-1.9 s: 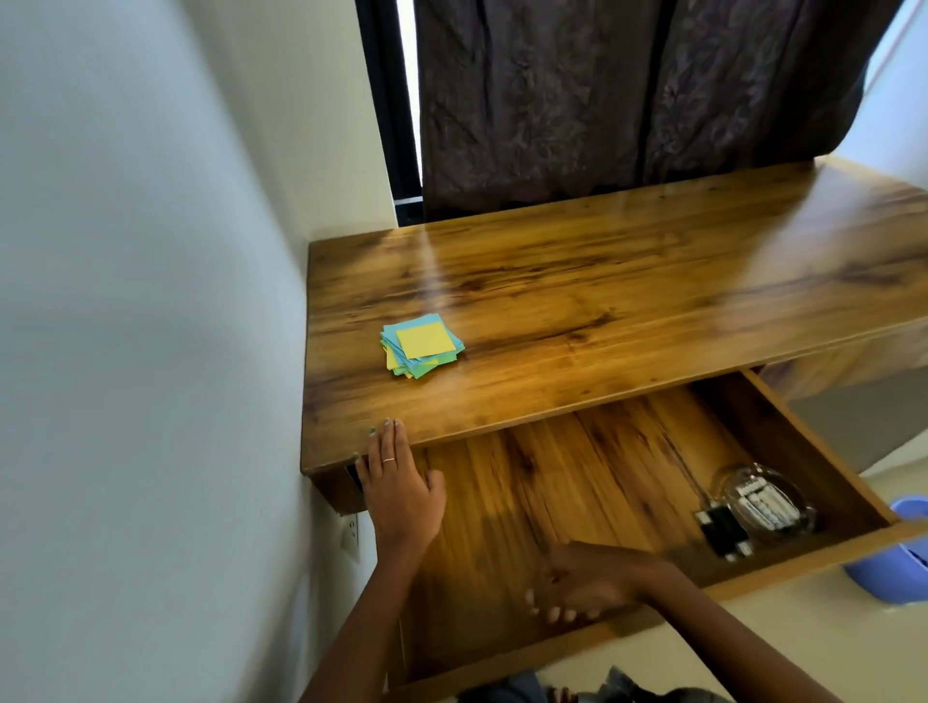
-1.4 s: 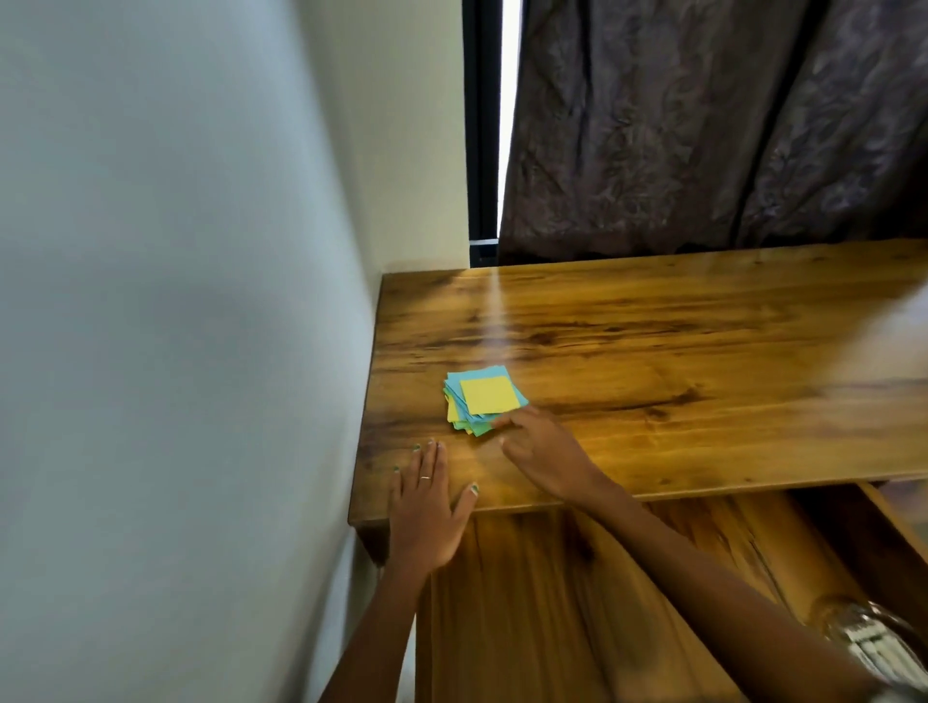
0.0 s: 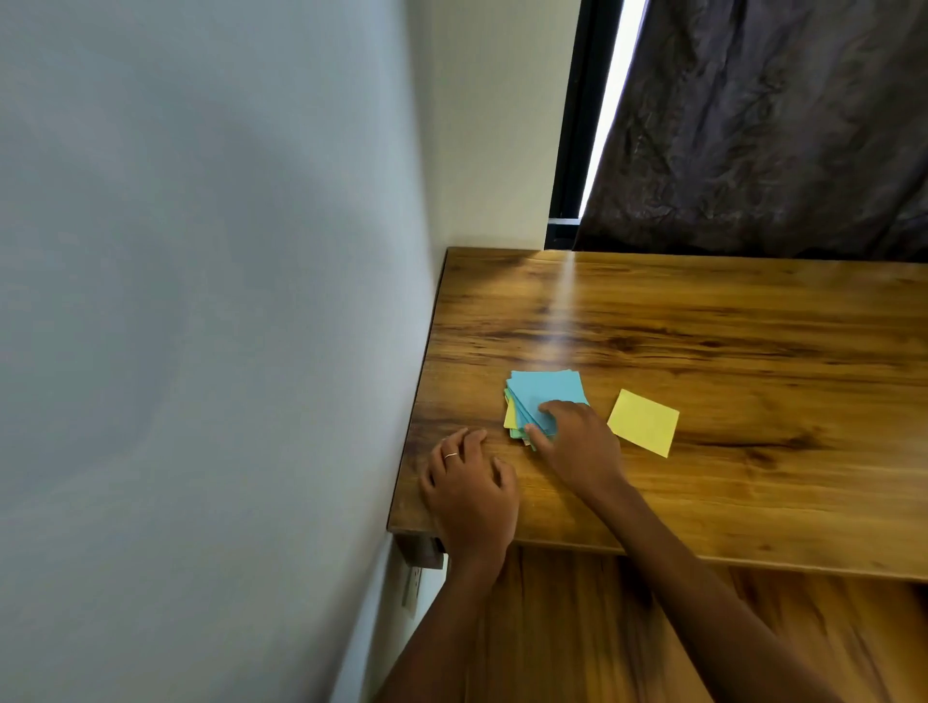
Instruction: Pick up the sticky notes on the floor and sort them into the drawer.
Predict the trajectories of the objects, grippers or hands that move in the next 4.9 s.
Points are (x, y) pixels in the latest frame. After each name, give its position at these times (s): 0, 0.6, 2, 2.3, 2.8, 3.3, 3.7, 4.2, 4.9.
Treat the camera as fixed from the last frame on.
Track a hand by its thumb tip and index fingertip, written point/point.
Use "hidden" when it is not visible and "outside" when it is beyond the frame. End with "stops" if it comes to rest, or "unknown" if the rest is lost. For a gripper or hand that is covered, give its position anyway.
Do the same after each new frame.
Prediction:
blue sticky note stack: (547, 399) (526, 420) (492, 487) (494, 488) (493, 490) hidden hidden hidden hidden
blue sticky note pad: hidden (548, 387) (546, 395) (546, 389) (500, 414) (493, 490) stops
small yellow sticky note pad: hidden hidden hidden (532, 405) (532, 405) (538, 402) (529, 406) (575, 366) (662, 418)
green sticky note pad: hidden hidden hidden hidden (564, 396) (564, 396) (564, 396) (564, 396) (544, 405)
left hand: (496, 460)/(482, 437) (478, 413)/(501, 419) (477, 483)/(474, 477) (479, 483)/(474, 478) (466, 470)/(480, 468) (482, 483)/(477, 479) stops
right hand: (524, 419)/(541, 397) (580, 400)/(573, 395) (513, 420)/(539, 396) (526, 401)/(541, 402) (529, 458)/(521, 419) (522, 428)/(518, 406) (510, 423)/(522, 398) (588, 375)/(582, 367) (523, 453)/(536, 406)

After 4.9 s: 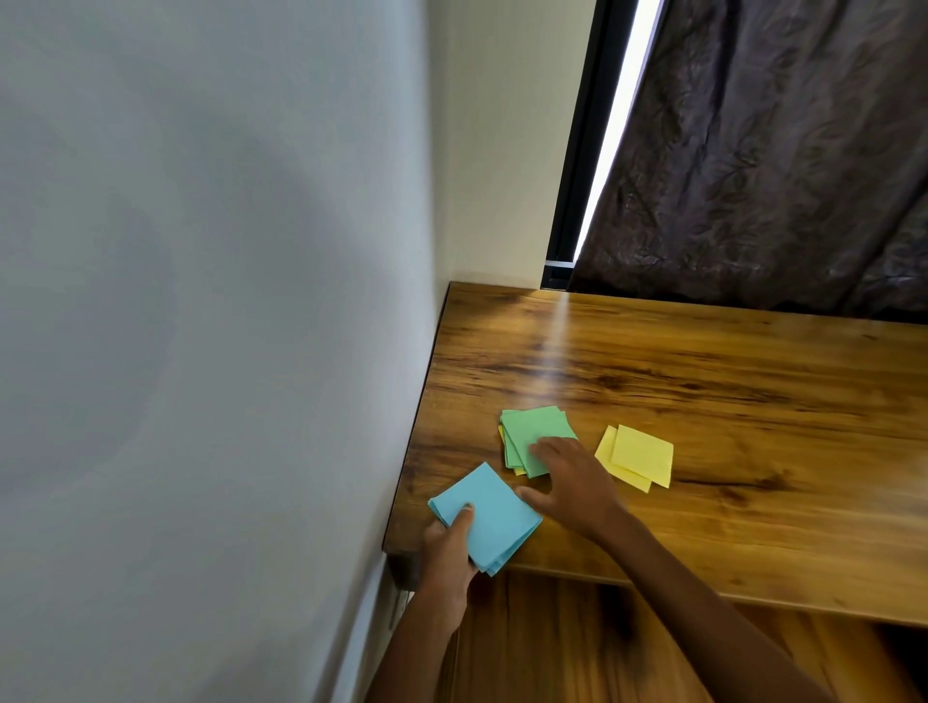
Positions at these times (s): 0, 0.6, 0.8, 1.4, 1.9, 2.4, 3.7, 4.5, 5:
blue sticky note pad: (486, 517) (486, 515) (476, 535) hidden hidden hidden hidden hidden hidden
green sticky note pad: (538, 438) (530, 415) (490, 499) (487, 516) (486, 516) (486, 515) hidden hidden hidden
green sticky note pad: hidden (543, 440) (543, 440) (541, 434) (542, 431) (548, 420) (489, 513) (489, 512) (522, 514)
yellow sticky note pad with red label: hidden (513, 449) (513, 449) (513, 449) (513, 449) (513, 449) (526, 441) (546, 474) (560, 489)
left hand: (475, 509)/(467, 504) (476, 507)/(469, 504) (441, 490)/(474, 497) (475, 509)/(471, 508) (475, 509)/(471, 509) (475, 510)/(474, 510) (479, 512)/(472, 509) (479, 509)/(470, 503) (513, 504)/(498, 477)
right hand: (514, 481)/(527, 437) (560, 448)/(554, 419) (493, 579)/(484, 527) (515, 454)/(537, 422) (510, 441)/(539, 428) (573, 425)/(571, 415) (505, 455)/(547, 423) (558, 497)/(575, 444) (541, 505)/(547, 479)

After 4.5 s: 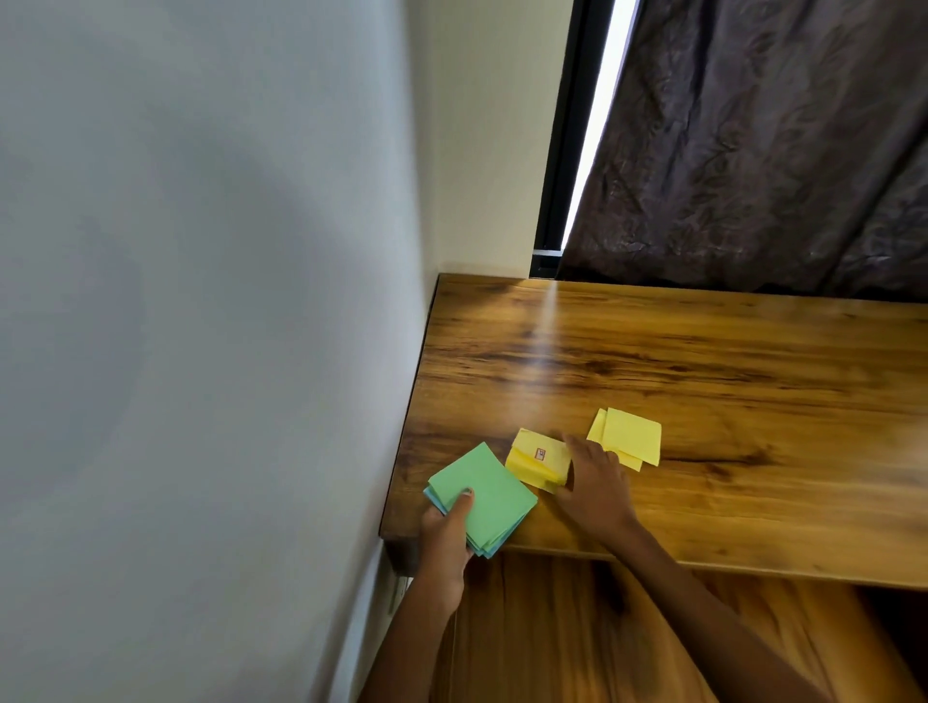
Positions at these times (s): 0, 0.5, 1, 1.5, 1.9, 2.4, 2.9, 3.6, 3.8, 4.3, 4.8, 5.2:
small yellow sticky note pad: (609, 442) (609, 442) (609, 442) (609, 442) (609, 442) (609, 442) (609, 442) (609, 442) (609, 442) (607, 436) (623, 430) (664, 477)
small yellow sticky note pad: (632, 435) (632, 435) (632, 435) (632, 435) (632, 435) (632, 435) (632, 435) (632, 435) (632, 435) (632, 434) (636, 431) (678, 482)
green sticky note pad: (483, 496) (517, 498) (558, 557) (585, 677) outside outside outside outside outside outside stops
left hand: (473, 494)/(465, 489) (506, 487)/(490, 461) (529, 559)/(512, 515) (547, 684)/(547, 647) (533, 694)/(526, 660) (513, 679)/(508, 662) (514, 686)/(525, 664) (535, 681)/(530, 667) (552, 672)/(542, 629) (533, 583)/(549, 567) (525, 577)/(543, 569) (550, 576)/(571, 569)
right hand: (550, 480)/(566, 428) (533, 486)/(538, 462) (591, 557)/(581, 524) (626, 695)/(613, 655) outside/(612, 671) outside outside outside/(545, 689) (605, 588)/(584, 570) (595, 454)/(616, 417) (623, 442)/(615, 405) (684, 475)/(699, 452)

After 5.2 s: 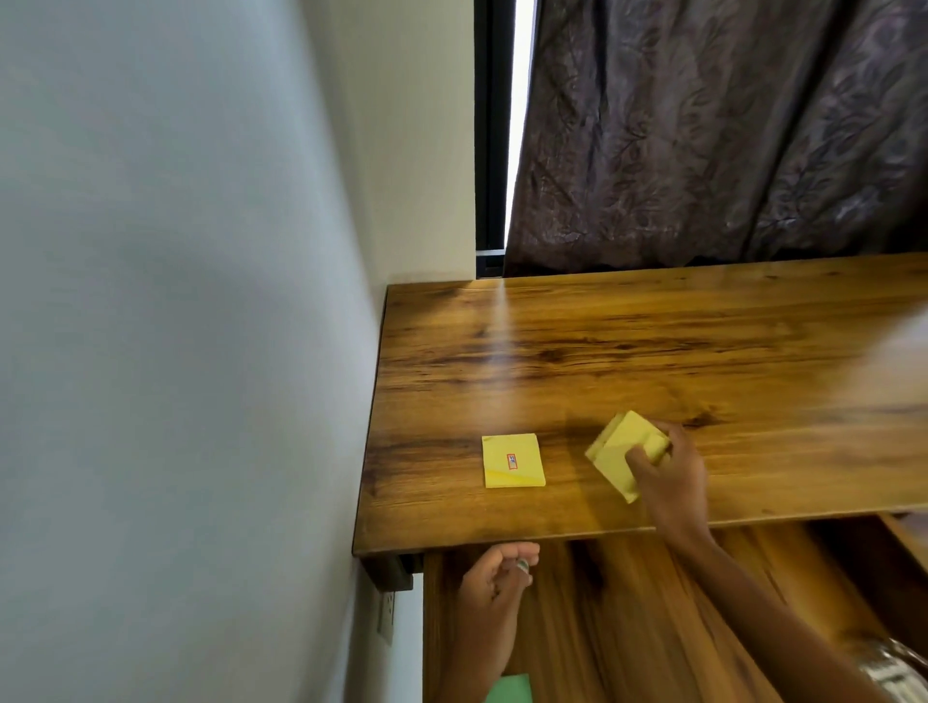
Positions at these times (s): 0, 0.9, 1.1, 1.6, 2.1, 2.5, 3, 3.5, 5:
small yellow sticky note pad: (616, 451) hidden hidden (508, 557) (491, 562) hidden hidden hidden hidden
small yellow sticky note pad: (631, 454) (573, 546) (560, 554) (503, 554) (488, 562) (494, 565) hidden hidden hidden
yellow sticky note pad with red label: (512, 461) (512, 461) (512, 461) (513, 461) (505, 452) (494, 499) (510, 551) (503, 479) (557, 683)
left hand: (523, 563)/(541, 553) (533, 546)/(538, 536) (526, 543)/(531, 532) (478, 552)/(470, 540) (465, 560)/(457, 551) (466, 563)/(470, 549) (493, 547)/(495, 524) (492, 493)/(492, 464) (518, 684)/(497, 613)
right hand: (633, 445)/(645, 422) (590, 520)/(593, 513) (570, 536)/(580, 522) (515, 483)/(521, 451) (511, 460)/(501, 431) (515, 519)/(498, 481) (522, 552)/(530, 498) (522, 478)/(516, 458) (574, 658)/(565, 626)

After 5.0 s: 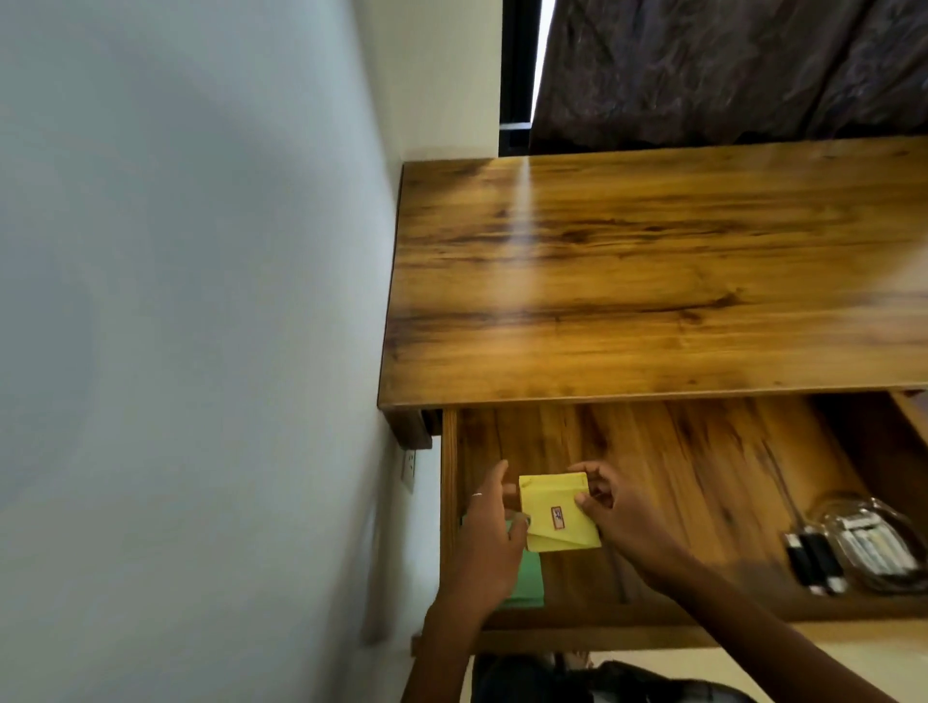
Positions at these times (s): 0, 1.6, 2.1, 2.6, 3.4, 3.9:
wooden desk drawer: (674, 519) (671, 538) (690, 514) (707, 491) (691, 433) (667, 420)
yellow sticky note pad with red label: (558, 512) (496, 551) (496, 551) (496, 551) (496, 551) hidden
left hand: (524, 509)/(508, 456) (577, 612)/(567, 562) unknown
right hand: (575, 494)/(569, 470) (624, 584)/(630, 618) unknown

